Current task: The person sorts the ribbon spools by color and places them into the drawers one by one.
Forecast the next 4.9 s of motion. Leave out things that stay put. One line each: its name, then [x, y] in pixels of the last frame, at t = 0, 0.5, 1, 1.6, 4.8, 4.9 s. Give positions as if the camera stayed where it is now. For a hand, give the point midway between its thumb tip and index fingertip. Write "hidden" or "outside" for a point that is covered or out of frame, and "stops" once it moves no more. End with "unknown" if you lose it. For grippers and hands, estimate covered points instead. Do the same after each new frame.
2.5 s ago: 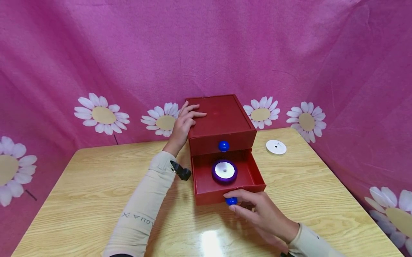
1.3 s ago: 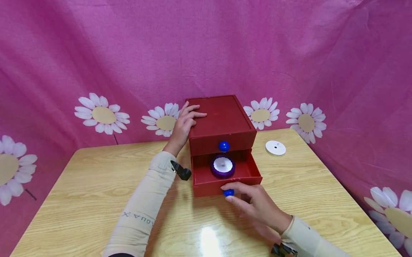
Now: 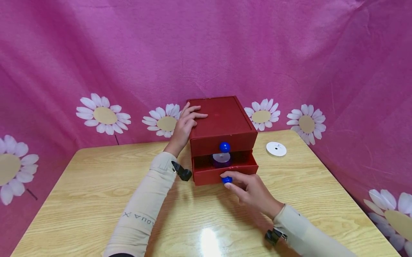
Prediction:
red middle drawer with blue knob: [223, 172] [223, 168] [222, 164] [222, 162] stops
right hand: [226, 179] [225, 175] [224, 171] [223, 168] [224, 175] [225, 176]

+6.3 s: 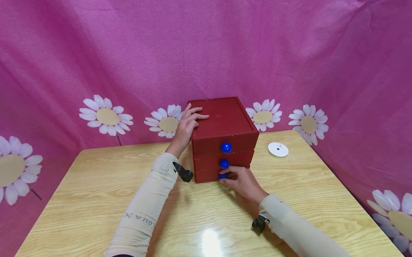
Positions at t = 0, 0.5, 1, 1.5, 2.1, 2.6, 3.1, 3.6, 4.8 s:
red bottom drawer with blue knob: [222, 174] [222, 174] [222, 175] [223, 178] [223, 181] [224, 184] [225, 186] [225, 189] [226, 193]
right hand: [222, 176] [222, 177] [223, 179] [224, 183] [225, 188] [226, 192] [227, 195] [228, 200] [231, 211]

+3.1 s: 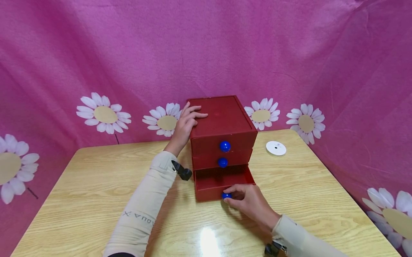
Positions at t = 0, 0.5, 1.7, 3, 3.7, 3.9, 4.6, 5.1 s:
right hand: [226, 194] [227, 198] [229, 209] [232, 211] [242, 205] [246, 202] [255, 186] [259, 171]

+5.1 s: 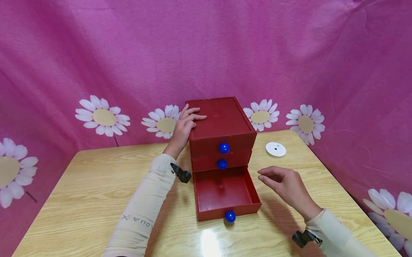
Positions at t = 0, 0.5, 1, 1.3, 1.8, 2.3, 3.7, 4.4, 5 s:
white spool of pale ribbon: [276, 149] [276, 149] [276, 149] [276, 149] [276, 149] [275, 149] [273, 151] [272, 156] [271, 161]
right hand: [259, 173] [263, 161] [269, 154] [270, 153] [272, 152] [272, 148] [269, 151] [268, 156] [268, 161]

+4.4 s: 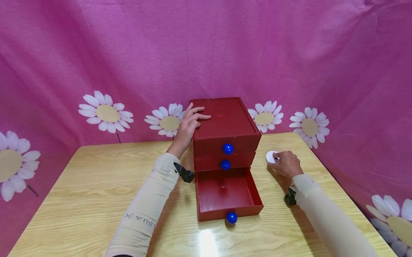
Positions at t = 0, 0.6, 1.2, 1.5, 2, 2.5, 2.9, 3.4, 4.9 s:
white spool of pale ribbon: [276, 158] [274, 163] [273, 169] [272, 169] [273, 170] [273, 166] [271, 169] [269, 172] [243, 182]
right hand: [271, 158] [270, 163] [269, 168] [268, 167] [269, 168] [270, 165] [267, 167] [265, 170] [239, 180]

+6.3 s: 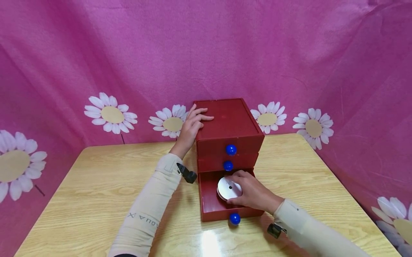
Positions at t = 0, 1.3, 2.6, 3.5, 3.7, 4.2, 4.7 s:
right hand: [228, 187] [224, 186] [224, 186] [230, 187] [232, 188] [238, 190] [243, 194]

